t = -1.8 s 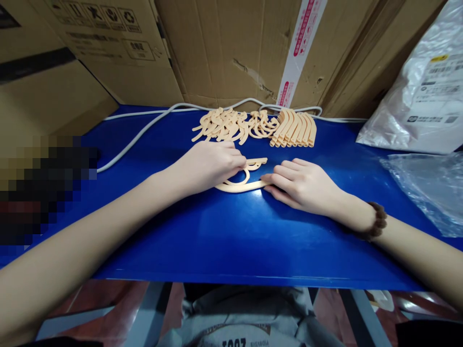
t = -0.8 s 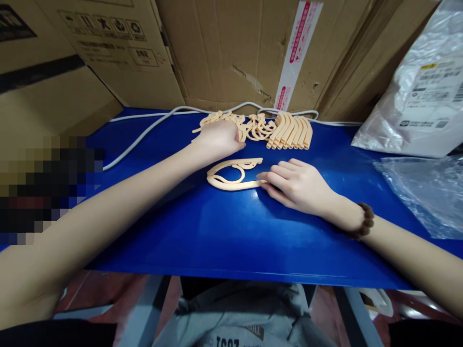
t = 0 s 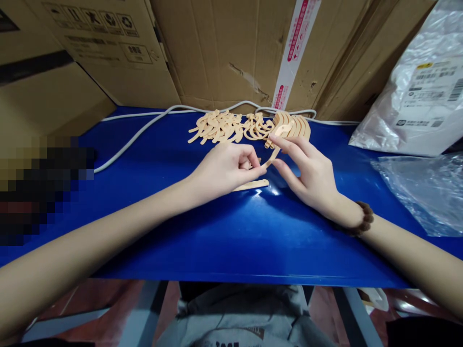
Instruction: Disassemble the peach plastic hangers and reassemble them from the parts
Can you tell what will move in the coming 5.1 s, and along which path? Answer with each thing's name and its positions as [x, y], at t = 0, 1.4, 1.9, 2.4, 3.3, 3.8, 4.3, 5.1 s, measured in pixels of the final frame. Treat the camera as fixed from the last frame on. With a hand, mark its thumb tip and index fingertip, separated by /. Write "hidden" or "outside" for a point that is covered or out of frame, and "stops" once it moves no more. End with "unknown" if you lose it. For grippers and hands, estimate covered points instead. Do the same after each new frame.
peach folding plastic hanger: [245, 183] [232, 173] [232, 168] [241, 176] [235, 164] stops
flat peach hanger end piece: [276, 147] [261, 161] [268, 170] [272, 168] [273, 165] [277, 168] stops
left hand: [267, 169]/[254, 174] [238, 164]/[240, 160] [231, 154]/[231, 154] [245, 163]/[239, 171] [260, 181]/[250, 180] [257, 174]/[248, 176] [257, 174]/[248, 176] [258, 174]/[257, 175]
right hand: [275, 162]/[268, 138] [281, 168]/[263, 166] [270, 173]/[264, 168] [271, 169]/[272, 169] [271, 167]/[275, 172] [271, 170]/[270, 171] [269, 168]/[272, 181] [264, 173]/[268, 182]

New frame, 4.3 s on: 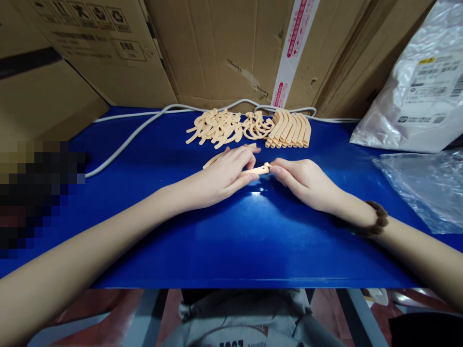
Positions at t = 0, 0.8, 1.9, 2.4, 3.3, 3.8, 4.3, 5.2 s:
left hand: [259, 175]/[249, 177] [260, 175]/[258, 176] [259, 180]/[258, 180] [261, 180]/[258, 182] [261, 177]/[258, 178] [260, 179]/[260, 179] [261, 178]/[259, 180] [258, 175]/[255, 178]
right hand: [270, 168]/[273, 181] [266, 174]/[270, 183] [269, 178]/[272, 174] [267, 179]/[279, 185] [263, 172]/[282, 186] [264, 173]/[277, 187] [264, 174]/[281, 184] [268, 172]/[282, 185]

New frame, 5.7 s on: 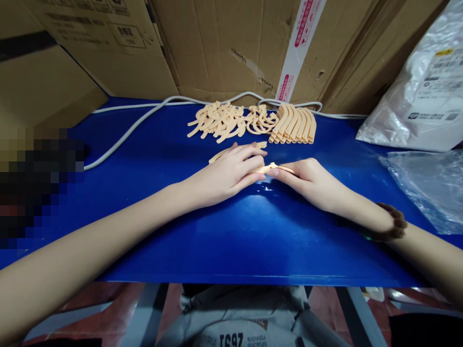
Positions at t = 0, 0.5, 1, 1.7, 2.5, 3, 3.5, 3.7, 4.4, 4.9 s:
peach folding plastic hanger: [242, 161] [242, 162] [241, 161] [242, 162] [243, 166] [242, 162] [243, 164] [243, 164] [246, 172] [249, 175]
flat peach hanger end piece: [284, 170] [282, 172] [280, 171] [280, 173] [282, 177] [284, 172] [282, 174] [283, 176] [286, 187] [285, 195]
left hand: [265, 176]/[263, 176] [262, 176]/[262, 176] [264, 174]/[263, 175] [263, 176]/[262, 177] [265, 180]/[262, 182] [264, 178]/[262, 177] [264, 177]/[262, 178] [264, 178]/[261, 180] [265, 189]/[267, 189] [268, 198]/[264, 195]
right hand: [268, 169]/[276, 188] [268, 174]/[284, 185] [268, 172]/[282, 183] [268, 174]/[283, 183] [270, 180]/[286, 181] [267, 173]/[282, 187] [270, 171]/[287, 182] [270, 177]/[288, 181] [269, 192]/[293, 189] [268, 200]/[289, 197]

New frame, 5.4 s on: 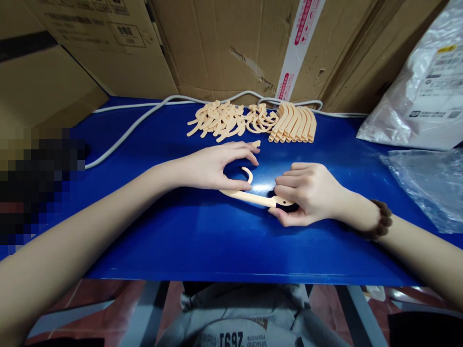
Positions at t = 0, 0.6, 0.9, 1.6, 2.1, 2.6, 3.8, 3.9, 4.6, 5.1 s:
peach folding plastic hanger: [244, 180] [244, 179] [245, 179] [244, 176] [244, 175] [244, 176] [247, 172] [248, 170] [264, 174] [258, 174]
flat peach hanger end piece: [285, 200] [284, 185] [281, 178] [276, 176] [274, 177] [270, 174] hidden hidden hidden hidden
left hand: [250, 186]/[257, 169] [247, 181]/[253, 169] [249, 185]/[252, 172] [247, 177]/[250, 165] [247, 172]/[251, 163] [247, 172]/[254, 159] [248, 162]/[257, 158] [245, 161]/[257, 158] [247, 176]/[261, 157] [250, 185]/[258, 158]
right hand: [268, 210]/[286, 203] [261, 212]/[277, 196] [263, 207]/[275, 197] [264, 203]/[270, 194] [264, 203]/[271, 189] [259, 207]/[272, 182] [275, 182]/[262, 181] [277, 177]/[262, 177] [273, 166]/[273, 163] [267, 187]/[257, 173]

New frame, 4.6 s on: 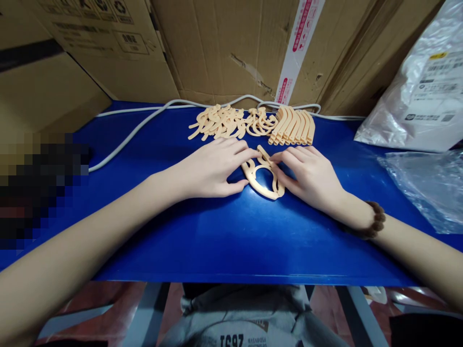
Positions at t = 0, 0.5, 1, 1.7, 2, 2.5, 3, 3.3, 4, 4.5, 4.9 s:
peach folding plastic hanger: [263, 175] [258, 176] [212, 164] [212, 150] [212, 150] [208, 149] stops
peach plastic hanger hook: hidden hidden hidden hidden hidden hidden hidden hidden [265, 116] [272, 129] [271, 170]
left hand: [247, 178]/[261, 159] [250, 187]/[258, 160] [201, 173]/[202, 152] [196, 156]/[201, 137] [200, 159]/[201, 135] [256, 174]/[265, 154] [254, 176]/[259, 159] [254, 176]/[261, 160] [255, 176]/[262, 162] [257, 175]/[264, 133] [257, 167]/[266, 155]
right hand: [272, 168]/[273, 165] [266, 189]/[257, 175] [265, 182]/[262, 169] [265, 183]/[261, 169] [265, 183]/[262, 169] [266, 183]/[261, 168] [266, 184]/[262, 169] [276, 142]/[276, 138] [261, 122]/[268, 122] [282, 145]/[280, 145] [280, 174]/[281, 176]

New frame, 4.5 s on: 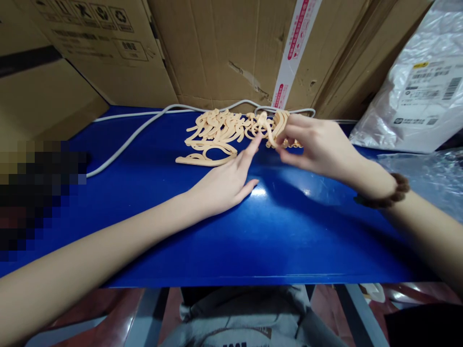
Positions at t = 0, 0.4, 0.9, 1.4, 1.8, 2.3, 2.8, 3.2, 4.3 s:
peach plastic hanger hook: [270, 133] [269, 173] [274, 173] [277, 169] [277, 169] [277, 169] [270, 155] [259, 146] [275, 158]
curved peach hanger arm: hidden hidden hidden hidden [304, 132] [306, 132] [331, 108] [258, 194] [253, 201]
left hand: [256, 178]/[261, 137] [256, 171]/[264, 158] [262, 177]/[266, 165] [267, 185]/[262, 181] [267, 188]/[256, 187] [268, 188]/[257, 188] [262, 175]/[255, 176] [254, 167]/[250, 166] [264, 180]/[252, 177]
right hand: [279, 148]/[278, 149] [278, 177]/[279, 178] [283, 176]/[282, 177] [288, 165]/[286, 165] [299, 149]/[295, 136] [306, 146]/[304, 129] [334, 141]/[317, 129] [265, 235]/[251, 229] [274, 171]/[266, 167]

